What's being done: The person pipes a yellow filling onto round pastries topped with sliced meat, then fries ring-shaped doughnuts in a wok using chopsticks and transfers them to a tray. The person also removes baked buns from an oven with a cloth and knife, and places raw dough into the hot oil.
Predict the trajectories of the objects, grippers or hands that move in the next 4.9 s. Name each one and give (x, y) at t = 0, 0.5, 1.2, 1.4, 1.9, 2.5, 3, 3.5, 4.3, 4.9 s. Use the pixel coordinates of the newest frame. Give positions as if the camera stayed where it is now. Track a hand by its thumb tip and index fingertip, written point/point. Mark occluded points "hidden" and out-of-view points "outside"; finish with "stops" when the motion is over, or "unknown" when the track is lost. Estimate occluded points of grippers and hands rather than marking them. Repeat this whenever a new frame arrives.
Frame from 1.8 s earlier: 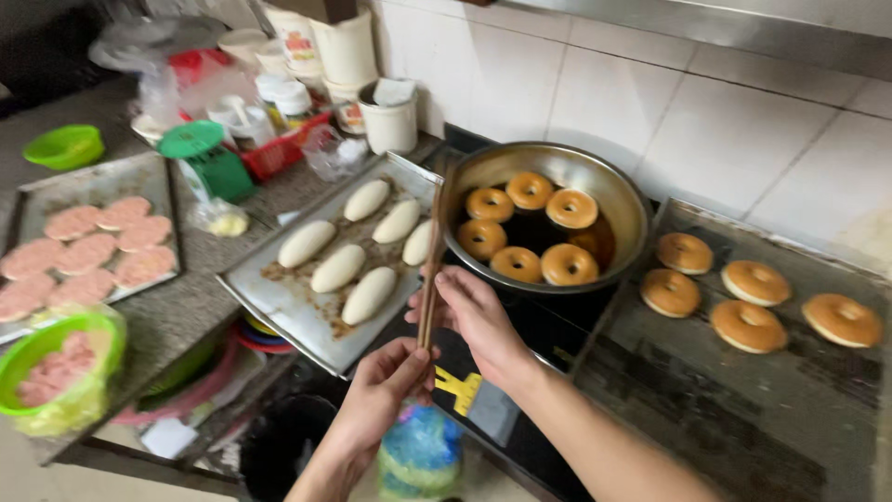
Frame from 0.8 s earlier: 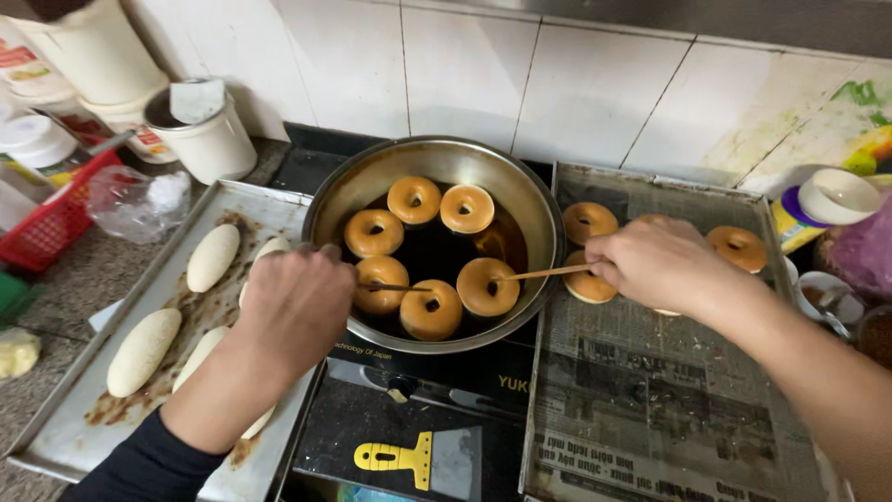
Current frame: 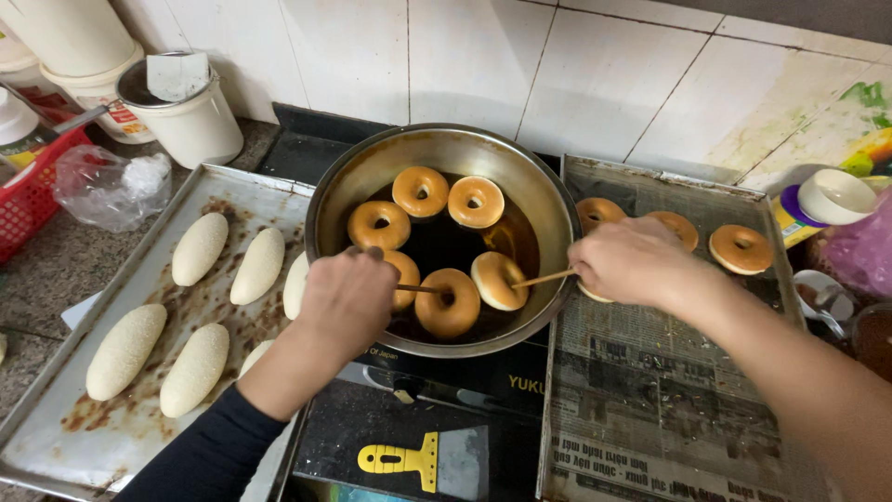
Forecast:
wooden chopstick: (401, 287) (386, 266) (386, 237) (392, 243) (398, 265) (398, 265) (384, 272) (394, 261) (396, 253) (407, 294)
wooden chopstick: (555, 276) (555, 251) (578, 217) (584, 216) (589, 222) (588, 220) (559, 231) (554, 249) (561, 250) (565, 261)
golden ring doughnut: (499, 280) (487, 248) (508, 208) (515, 206) (520, 217) (517, 212) (497, 217) (496, 228) (502, 226) (509, 238)
golden ring doughnut: (447, 303) (453, 247) (452, 210) (459, 211) (466, 225) (464, 227) (460, 232) (458, 242) (460, 230) (468, 251)
left hand: (377, 287)/(376, 293) (355, 281)/(360, 269) (339, 266)/(337, 248) (349, 273)/(348, 254) (358, 297)/(358, 274) (357, 298)/(357, 275) (363, 287)/(368, 270) (364, 271)/(373, 251) (353, 281)/(366, 261) (383, 327)/(387, 302)
right hand: (586, 266)/(596, 280) (592, 258)/(584, 265) (618, 235)/(610, 237) (622, 233)/(615, 233) (624, 240)/(620, 241) (622, 240)/(616, 239) (595, 253)/(588, 252) (583, 266)/(581, 267) (590, 271)/(583, 273) (589, 272)/(579, 276)

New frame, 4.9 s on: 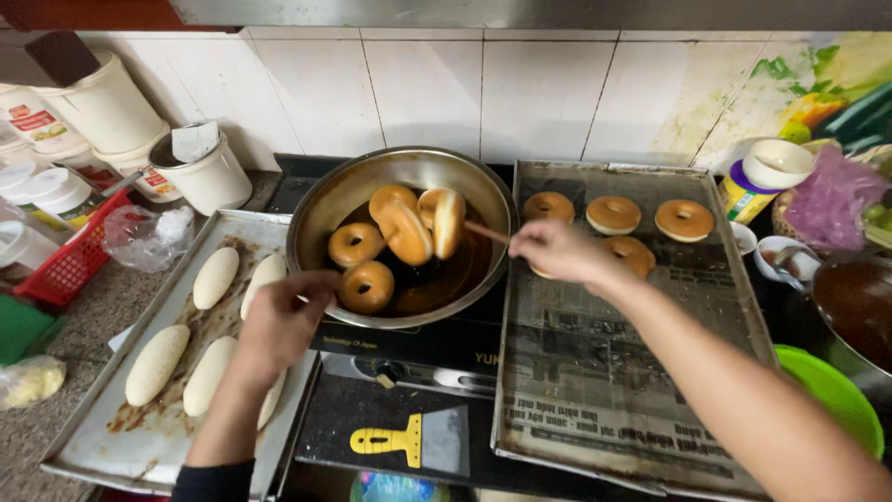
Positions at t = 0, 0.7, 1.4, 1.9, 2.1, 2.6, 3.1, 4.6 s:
wooden chopstick: (351, 268) (439, 286) (528, 329) (549, 300) (551, 295) (558, 279) (375, 226) (336, 234)
wooden chopstick: (493, 234) (594, 249) (793, 371) (760, 311) (752, 286) (715, 261) (589, 197) (466, 260)
golden ring doughnut: (447, 223) (547, 222) (739, 330) (721, 297) (713, 282) (689, 265) stops
golden ring doughnut: (406, 233) (484, 237) (548, 321) (551, 307) stops
golden ring doughnut: (365, 287) (365, 287) (365, 287) (365, 287) (365, 287) (365, 287) (365, 287) (437, 268)
left hand: (331, 293)/(337, 276) (406, 335)/(411, 308) (507, 354)/(512, 346) (525, 304)/(522, 309) (524, 300)/(522, 301) (522, 306)/(525, 304) (330, 257)/(333, 254) (316, 223)/(313, 230)
right hand: (513, 240)/(509, 246) (624, 271)/(615, 272) (801, 383)/(804, 382) (780, 320)/(778, 322) (773, 306)/(782, 302) (758, 252)/(754, 252) (633, 209)/(633, 209) (491, 253)/(494, 262)

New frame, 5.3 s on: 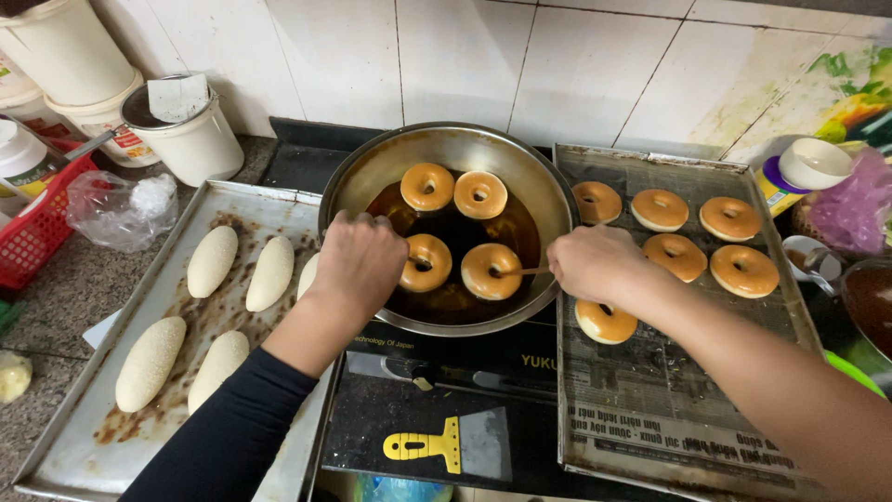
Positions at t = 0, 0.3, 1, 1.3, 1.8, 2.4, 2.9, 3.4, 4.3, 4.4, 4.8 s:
wooden chopstick: (411, 261) (393, 268) (357, 226) (352, 220) (358, 221) (359, 215) (360, 214) (358, 213) (349, 195) (351, 212) (360, 229)
wooden chopstick: (535, 271) (535, 273) (536, 226) (535, 211) (540, 204) (540, 205) (537, 206) (534, 208) (549, 175) (544, 192) (547, 198)
golden ring doughnut: (491, 271) (491, 276) (469, 209) (470, 197) (481, 193) (479, 194) (476, 196) (475, 196) (485, 152) (482, 170) (486, 173)
golden ring doughnut: (424, 262) (431, 268) (431, 200) (428, 191) (432, 196) (433, 193) (432, 195) (431, 194) (432, 162) (436, 178) (442, 193)
left hand: (382, 252)/(379, 263) (362, 268)/(371, 271) (311, 252)/(323, 236) (305, 249)/(318, 230) (311, 252)/(322, 233) (308, 244)/(322, 222) (314, 238)/(323, 216) (313, 237)/(323, 216) (298, 234)/(314, 211) (305, 245)/(322, 222) (314, 263)/(325, 245)
right hand: (563, 267)/(560, 272) (565, 267)/(561, 273) (574, 236)/(566, 240) (574, 224)/(566, 232) (581, 216)/(574, 223) (579, 218)/(576, 227) (574, 220)/(569, 227) (568, 219)/(565, 226) (594, 203)/(587, 210) (585, 217)/(579, 221) (589, 223)/(582, 227)

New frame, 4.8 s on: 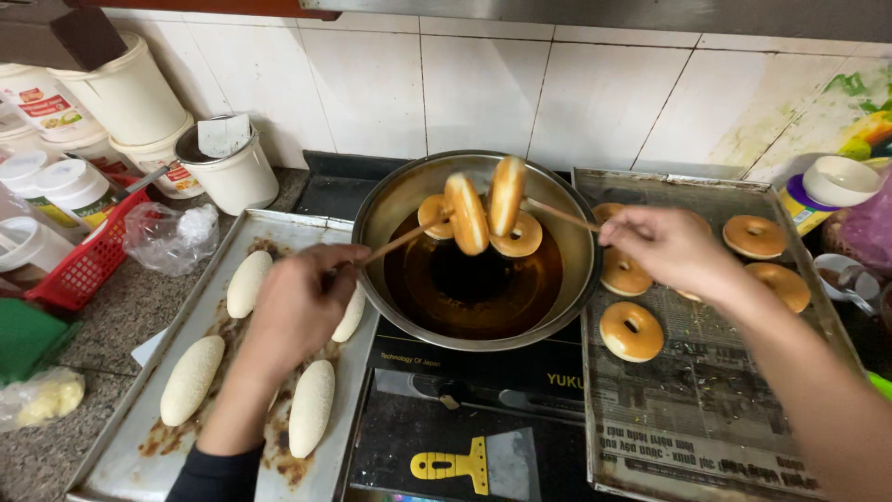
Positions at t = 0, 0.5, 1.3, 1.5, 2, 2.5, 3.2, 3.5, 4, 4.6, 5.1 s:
wooden chopstick: (390, 247) (414, 276) (424, 274) (433, 283) (453, 282) (657, 397) (701, 344) (717, 331) (628, 282) (501, 210) (418, 211)
wooden chopstick: (566, 218) (560, 248) (566, 238) (568, 249) (597, 250) (856, 411) (877, 405) (888, 387) (866, 360) (708, 251) (570, 231)
golden ring doughnut: (506, 195) (495, 234) (502, 220) (505, 236) (533, 221) (771, 357) (792, 366) (801, 362) (794, 352) (806, 356) (806, 356)
golden ring doughnut: (466, 213) (465, 250) (473, 238) (479, 248) (495, 238) (691, 366) (699, 352) (705, 336) stops
left hand: (347, 279)/(358, 263) (374, 301)/(380, 285) (381, 314)/(388, 289) (402, 313)/(408, 291) (419, 326)/(425, 298) (608, 434)/(631, 403) (673, 353)/(667, 358) (692, 331)/(685, 332) (693, 335)/(686, 335) (455, 247)/(468, 230) (393, 217)/(392, 219)
right hand: (607, 240)/(601, 244) (588, 257)/(582, 261) (602, 251)/(594, 257) (597, 256)/(589, 262) (624, 267)/(615, 277) outside/(882, 450) outside outside outside (769, 276)/(760, 264) (606, 229)/(600, 234)

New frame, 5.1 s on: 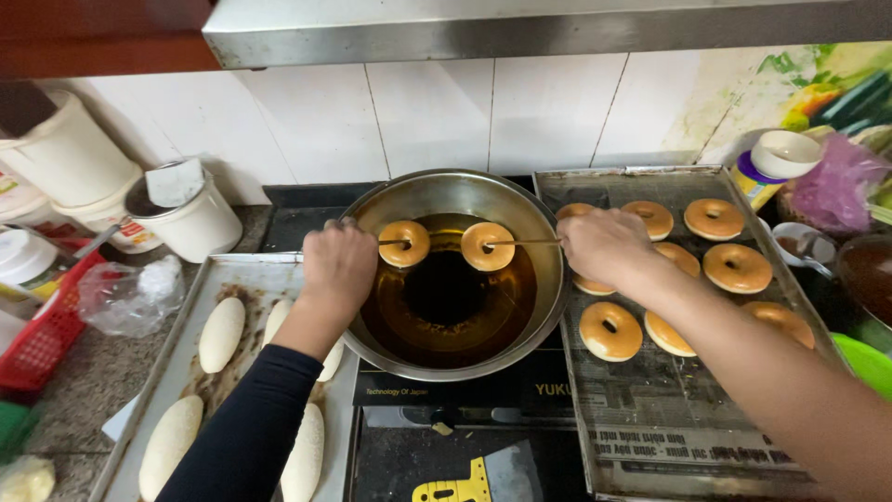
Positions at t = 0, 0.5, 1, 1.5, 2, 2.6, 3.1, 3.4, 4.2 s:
wooden chopstick: (382, 243) (394, 265) (427, 283) (402, 297) (378, 282) (384, 293) (385, 301) stops
wooden chopstick: (535, 243) (530, 256) (528, 274) (536, 289) (542, 256) (559, 241) (558, 243) stops
golden ring doughnut: (403, 243) (418, 262) (447, 280) (452, 283) (444, 245) (444, 246) (440, 249) stops
golden ring doughnut: (488, 245) (489, 257) (498, 280) (499, 297) (480, 246) (491, 236) (486, 239) stops
left hand: (356, 252)/(356, 254) (365, 272)/(366, 274) (398, 286)/(398, 291) (369, 305)/(389, 296) (337, 312)/(347, 290) (345, 328)/(353, 300) (352, 337)/(353, 310) stops
right hand: (569, 237)/(565, 241) (564, 254)/(563, 260) (562, 270)/(564, 273) (561, 285)/(560, 285) (583, 266)/(573, 263) (603, 249)/(593, 247) (602, 251)/(595, 249) (598, 251)/(591, 251) (595, 254)/(588, 256)

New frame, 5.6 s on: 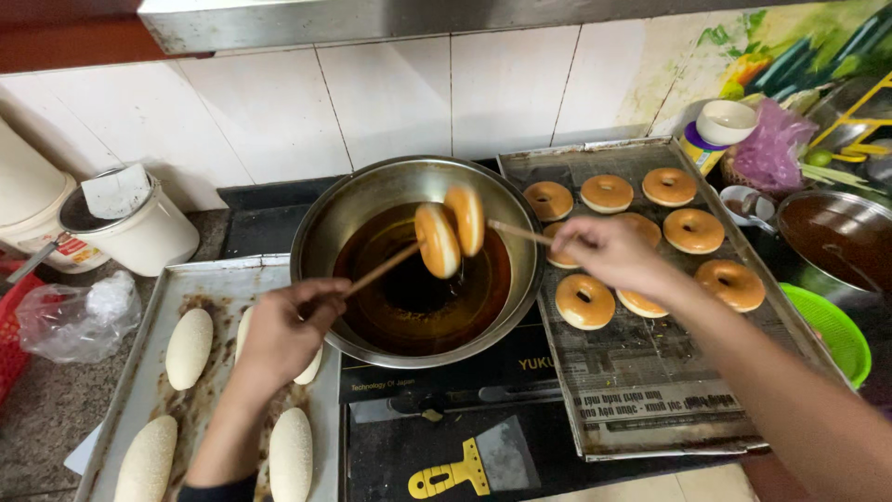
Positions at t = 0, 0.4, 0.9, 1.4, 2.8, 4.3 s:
wooden chopstick: (374, 275) (381, 291) (392, 289) (435, 314) (672, 372) (306, 419)
wooden chopstick: (527, 234) (528, 250) (541, 239) (577, 245) (805, 351) (313, 420)
golden ring doughnut: (436, 240) (436, 254) (442, 232) (478, 253) (685, 370) (647, 372)
golden ring doughnut: (466, 219) (474, 243) (482, 227) (521, 225) (759, 360) (721, 377)
left hand: (339, 305)/(348, 282) (351, 321)/(355, 296) (364, 342)/(367, 313) (408, 366)/(409, 331) (644, 384)/(644, 391) (346, 487)/(363, 484)
right hand: (567, 251)/(563, 249) (558, 255)/(555, 257) (572, 254)/(566, 258) (611, 262)/(602, 267) (854, 357)/(851, 357) (350, 455)/(346, 453)

